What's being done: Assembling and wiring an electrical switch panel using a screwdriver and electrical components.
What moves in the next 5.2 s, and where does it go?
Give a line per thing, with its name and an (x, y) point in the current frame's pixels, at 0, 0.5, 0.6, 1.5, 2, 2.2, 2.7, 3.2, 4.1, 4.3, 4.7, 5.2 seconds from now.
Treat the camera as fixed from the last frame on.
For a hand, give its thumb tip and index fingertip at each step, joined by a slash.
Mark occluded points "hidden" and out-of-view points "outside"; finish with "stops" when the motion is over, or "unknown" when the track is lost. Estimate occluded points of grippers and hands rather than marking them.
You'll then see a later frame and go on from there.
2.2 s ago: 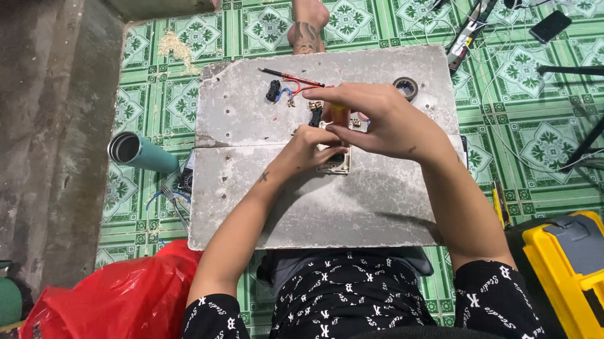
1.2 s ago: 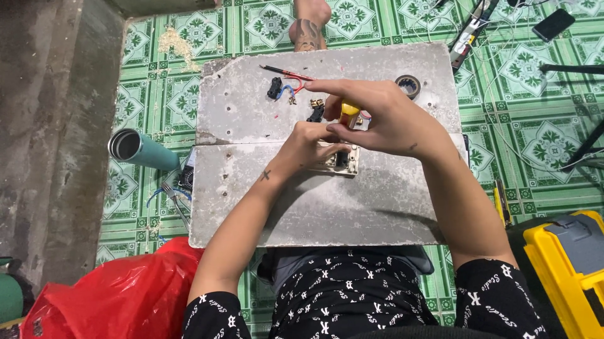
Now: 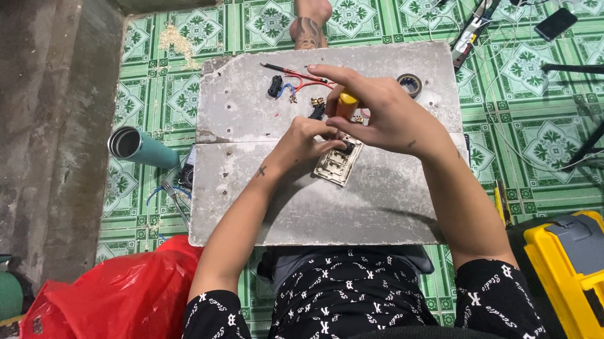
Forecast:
yellow and red screwdriver: (343, 112) hidden hidden hidden hidden hidden hidden hidden (371, 104) (394, 111) (401, 137) (434, 140)
black switch module: (346, 148) (342, 143) (342, 143) (338, 139) (333, 146) (331, 145) (332, 146) (332, 145) (328, 136) (325, 131) (330, 124) (334, 125)
left hand: (346, 144)/(341, 141) (343, 148)/(338, 143) (342, 147)/(339, 144) (335, 146)/(343, 124) (330, 156)/(341, 142) (330, 156)/(341, 144) (331, 159)/(343, 140) (331, 158)/(342, 139) (325, 148)/(337, 132) (326, 141)/(337, 121) (332, 135)/(338, 114) (336, 134)/(342, 116)
right hand: (333, 117)/(311, 67) (330, 120)/(313, 73) (331, 119)/(312, 72) (329, 119)/(311, 73) (331, 127)/(309, 91) (332, 124)/(315, 97) (335, 118)/(323, 92) (337, 113)/(325, 90) (374, 95)/(381, 59) (397, 100)/(415, 83) (404, 143)/(405, 122) (361, 140)/(359, 123)

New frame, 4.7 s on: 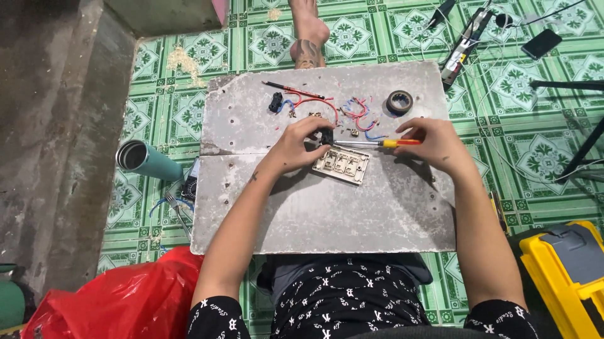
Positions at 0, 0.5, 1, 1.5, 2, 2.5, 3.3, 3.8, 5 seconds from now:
yellow and red screwdriver: (385, 143) (406, 141) stops
black switch module: (327, 137) (330, 137) (326, 137) (328, 136) (313, 122) (318, 122) (308, 119) (303, 122) (301, 123)
left hand: (329, 146)/(334, 127) (333, 146)/(338, 129) (324, 127)/(331, 128) (324, 125)/(333, 130) (325, 126)/(318, 120) (324, 127)/(320, 118) (314, 121)/(309, 117) (315, 124)/(309, 120) (310, 124)/(305, 118)
right hand: (398, 155)/(398, 134) (357, 152)/(355, 135) (335, 129)/(332, 124) (338, 130)/(333, 122) (345, 134)/(341, 128) (331, 161)/(329, 151) (331, 171)/(330, 166) (336, 153)/(329, 147) (359, 134)/(357, 128)

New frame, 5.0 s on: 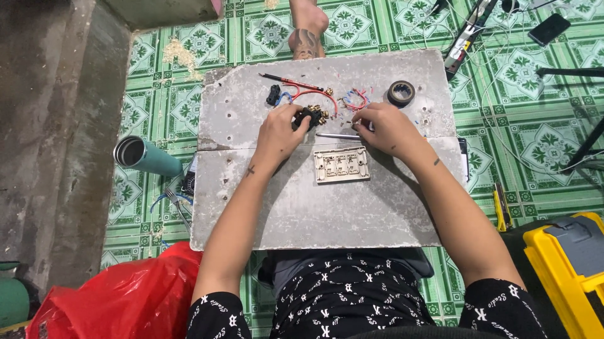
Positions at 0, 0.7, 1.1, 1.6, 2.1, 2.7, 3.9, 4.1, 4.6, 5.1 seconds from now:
black switch module: (273, 94) (276, 94) (268, 89) (311, 110) (321, 124) (317, 116) (328, 121) (328, 120) (330, 123) (332, 126)
small brass terminal: (355, 125) (355, 127) hidden hidden hidden (351, 110) (347, 122) stops
left hand: (308, 119)/(303, 112) (275, 111)/(280, 92) (264, 97)/(269, 87) (313, 119)/(321, 104) (313, 129)/(326, 120) (313, 117)/(319, 106) (328, 128)/(328, 109) (328, 127)/(328, 109) (330, 130)/(330, 114) (330, 132)/(332, 118)
right hand: (359, 128)/(356, 122) (357, 133)/(353, 124) (354, 136)/(352, 126) (339, 131)/(336, 118) (358, 131)/(357, 124) (354, 118)/(350, 109) (349, 126)/(347, 117) (348, 131)/(347, 121) stops

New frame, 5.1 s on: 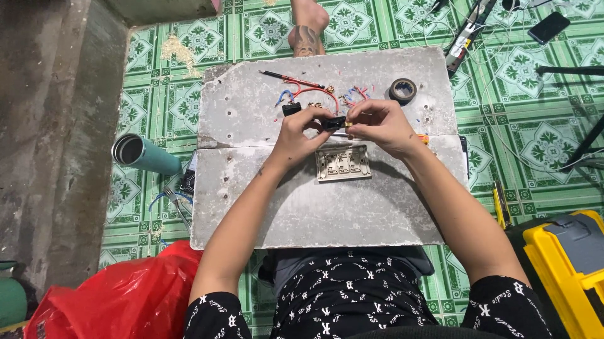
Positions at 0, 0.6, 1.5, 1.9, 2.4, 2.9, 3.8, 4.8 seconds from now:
black switch module: (333, 123) (334, 124) (332, 123) (331, 124) (328, 121) (329, 122) (306, 105) (312, 118)
left hand: (331, 130)/(333, 115) (331, 129)/(335, 116) (330, 129)/(335, 117) (330, 129)/(335, 116) (328, 126)/(331, 112) (330, 127)/(332, 112) (315, 109)/(300, 100) (323, 119)/(323, 115)
right hand: (348, 131)/(351, 119) (343, 133)/(345, 130) (344, 127)/(344, 134) (343, 125)/(343, 131) (342, 125)/(337, 126) (340, 127)/(338, 126) (335, 124)/(327, 109) (340, 126)/(338, 116)

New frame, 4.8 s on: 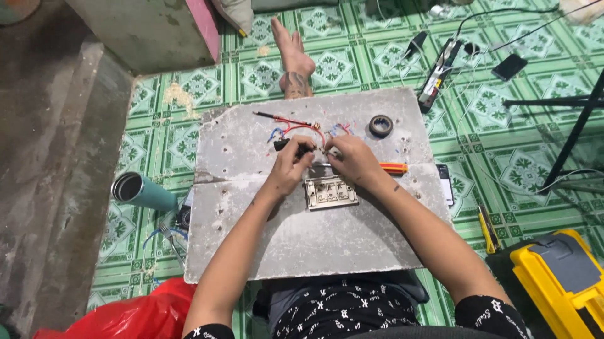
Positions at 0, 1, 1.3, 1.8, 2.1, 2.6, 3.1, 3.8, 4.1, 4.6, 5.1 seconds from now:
black switch module: (301, 151) (310, 155) (310, 156) (311, 156) (312, 156) (305, 153) (296, 146) (298, 148) (312, 156) stops
small brass terminal: hidden hidden hidden hidden hidden hidden hidden (313, 135) (325, 156) (322, 157) (320, 158)
left hand: (311, 151)/(311, 147) (327, 165)/(314, 146) (328, 164)/(314, 146) (327, 164)/(317, 147) (327, 164)/(317, 146) (321, 157)/(310, 144) (314, 147)/(300, 134) (316, 150)/(302, 134) (325, 164)/(317, 143) (319, 165)/(317, 143) (317, 167)/(319, 146)
right hand: (328, 157)/(326, 148) (327, 145)/(323, 142) (330, 144)/(324, 141) (329, 147)/(325, 135) (330, 150)/(325, 142) (330, 156)/(331, 149) (328, 156)/(325, 147) (318, 135)/(310, 134) (329, 153)/(324, 150) (323, 154)/(320, 152) (323, 157)/(319, 154)

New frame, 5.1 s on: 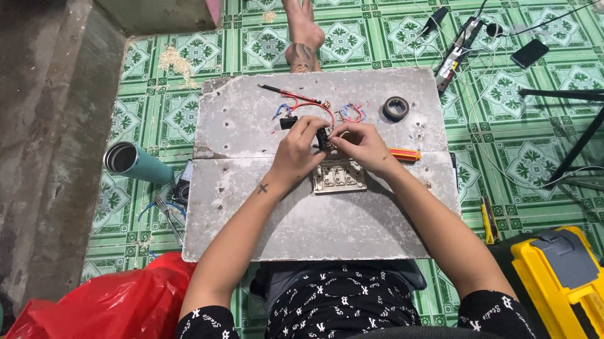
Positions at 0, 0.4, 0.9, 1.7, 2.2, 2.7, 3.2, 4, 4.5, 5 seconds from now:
black switch module: (322, 138) (323, 139) (323, 140) (324, 130) (326, 132) (329, 137) (330, 136) (327, 128) (333, 128) (350, 116)
left hand: (326, 150)/(330, 127) (324, 152)/(331, 128) (329, 145)/(331, 129) (330, 140)/(331, 116) (327, 137)/(331, 118) (320, 137)/(329, 121) (321, 135)/(329, 118) (332, 140)/(321, 128) (329, 135)/(326, 129) (338, 195)/(331, 165)
right hand: (333, 139)/(329, 136) (331, 141)/(329, 133) (329, 145)/(330, 134) (341, 132)/(333, 117) (334, 140)/(330, 120) (332, 143)/(328, 127) (334, 144)/(332, 128) (326, 149)/(331, 115) (329, 144)/(333, 114) (342, 133)/(351, 104)

